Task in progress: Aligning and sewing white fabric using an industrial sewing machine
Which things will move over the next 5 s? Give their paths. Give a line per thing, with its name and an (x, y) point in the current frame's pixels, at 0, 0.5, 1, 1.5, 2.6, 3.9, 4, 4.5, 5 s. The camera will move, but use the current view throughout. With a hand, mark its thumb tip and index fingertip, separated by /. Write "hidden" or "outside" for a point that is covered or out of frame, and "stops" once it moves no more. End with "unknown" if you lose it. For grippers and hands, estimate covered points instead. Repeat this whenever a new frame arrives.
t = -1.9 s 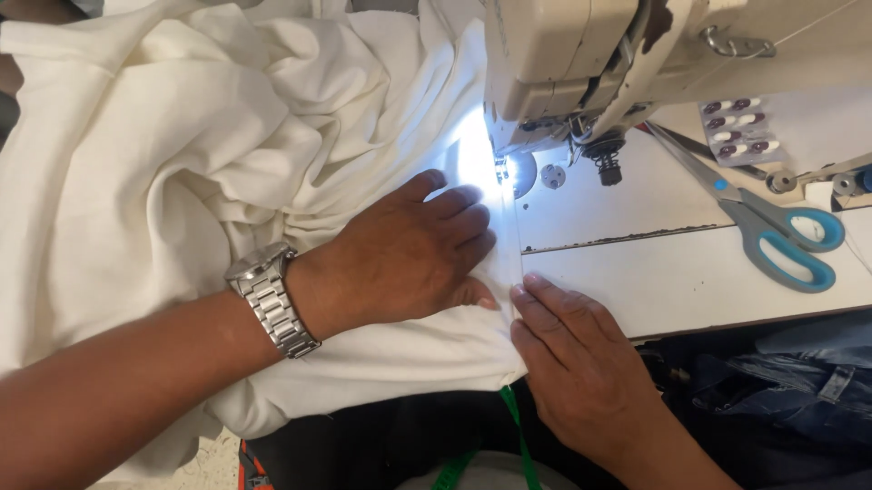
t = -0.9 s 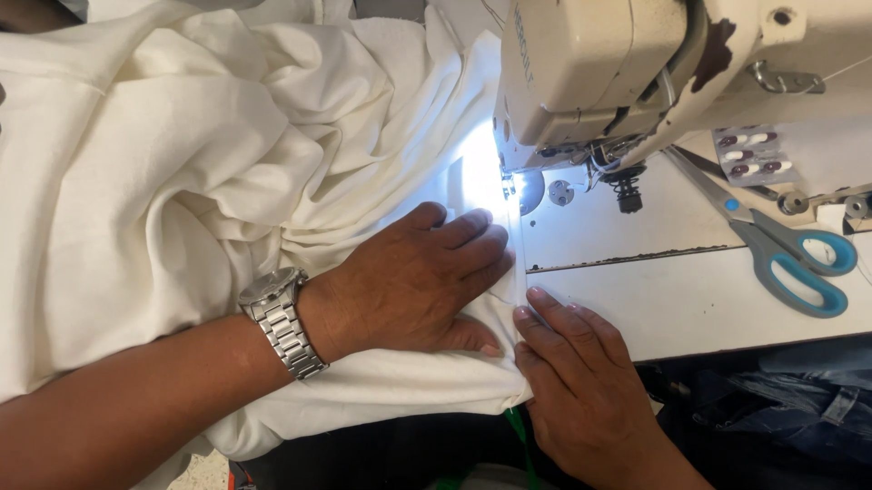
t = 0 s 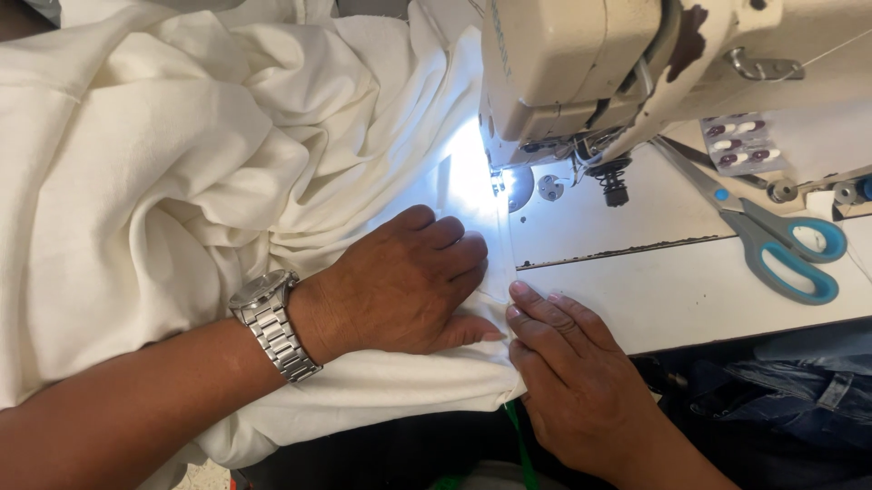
white fabric garment: (256, 218) (256, 217) (257, 221) (262, 219) (276, 210) (265, 208) (266, 208) (274, 205) (273, 199)
left hand: (501, 337)/(453, 281) (500, 293)/(515, 248) (494, 307)/(474, 257) (493, 348)/(505, 278) (484, 289)/(483, 239) (497, 297)/(482, 208) (498, 297)/(482, 206) (505, 320)/(501, 223) (504, 293)/(497, 198)
right hand: (531, 369)/(510, 352) (535, 374)/(512, 354) (534, 372)/(505, 340) (528, 373)/(505, 345) (530, 309)/(506, 300) (523, 258)/(507, 252) (526, 258)/(509, 251) (524, 242)/(505, 230) (524, 231)/(507, 214)

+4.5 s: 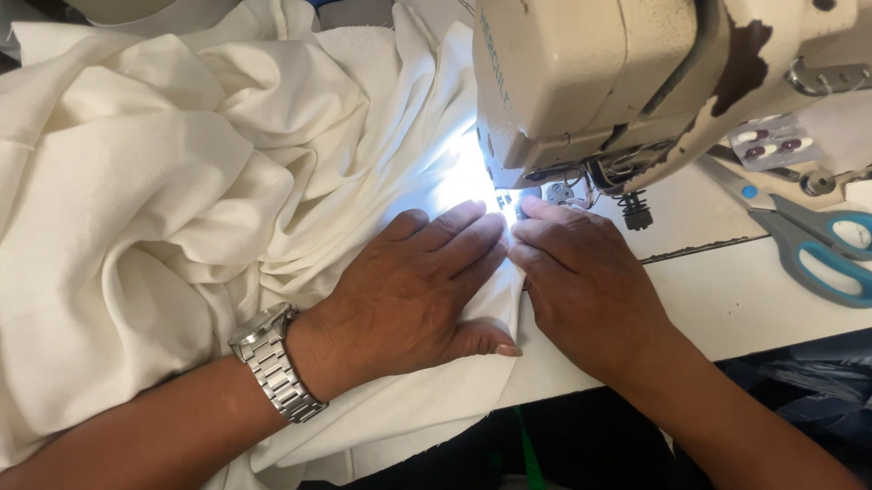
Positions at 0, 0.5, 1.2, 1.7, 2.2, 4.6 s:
white fabric garment: (259, 238) (258, 231) (175, 336) (166, 371) (179, 357) (186, 342)
left hand: (516, 351)/(505, 239) (513, 319)/(500, 213) (489, 477)/(453, 436) (395, 480)/outside (438, 436)/(437, 424) (452, 441)/(461, 459)
right hand: (533, 256)/(511, 244) (531, 241)/(512, 225) (491, 306)/(486, 304) (468, 373)/(480, 382) (469, 400)/(483, 397) (472, 388)/(487, 391)

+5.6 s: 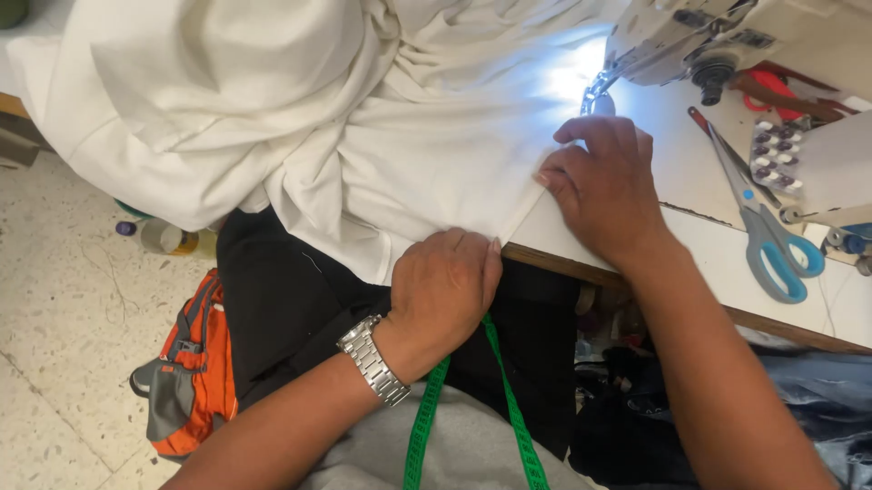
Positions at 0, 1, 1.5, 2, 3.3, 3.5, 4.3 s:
white fabric garment: (327, 109) (400, 8) outside (449, 4) outside (379, 74) (403, 58)
left hand: (499, 242)/(478, 262) (566, 142)/(567, 123) (573, 131)/(585, 111) (572, 213)/(581, 160) (578, 127)/(577, 89) (599, 28)/(569, 8) outside
right hand: (544, 172)/(557, 176) (581, 236)/(562, 239) (594, 209)/(567, 220) (589, 187)/(570, 191) (591, 153)/(580, 148) (588, 154)/(580, 145) (585, 162)/(573, 151)

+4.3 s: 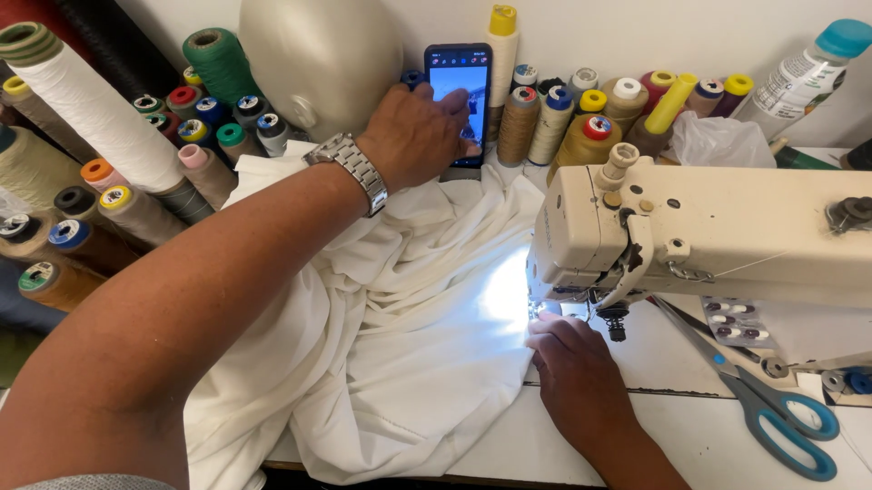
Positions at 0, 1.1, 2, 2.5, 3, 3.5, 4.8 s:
white fabric garment: (361, 306) (300, 330) (319, 334) (323, 372) (336, 379) (305, 340) (299, 356)
black cloth garment: outside outside outside outside outside (326, 485) outside
left hand: (478, 147)/(451, 129) outside/(447, 480) outside outside/(482, 487) outside (469, 418)/(475, 394) unknown
right hand: (545, 354)/(530, 349) (507, 428)/(505, 433) (529, 419)/(526, 418) (515, 424)/(509, 423) (509, 417)/(510, 420) (514, 424)/(511, 415) outside

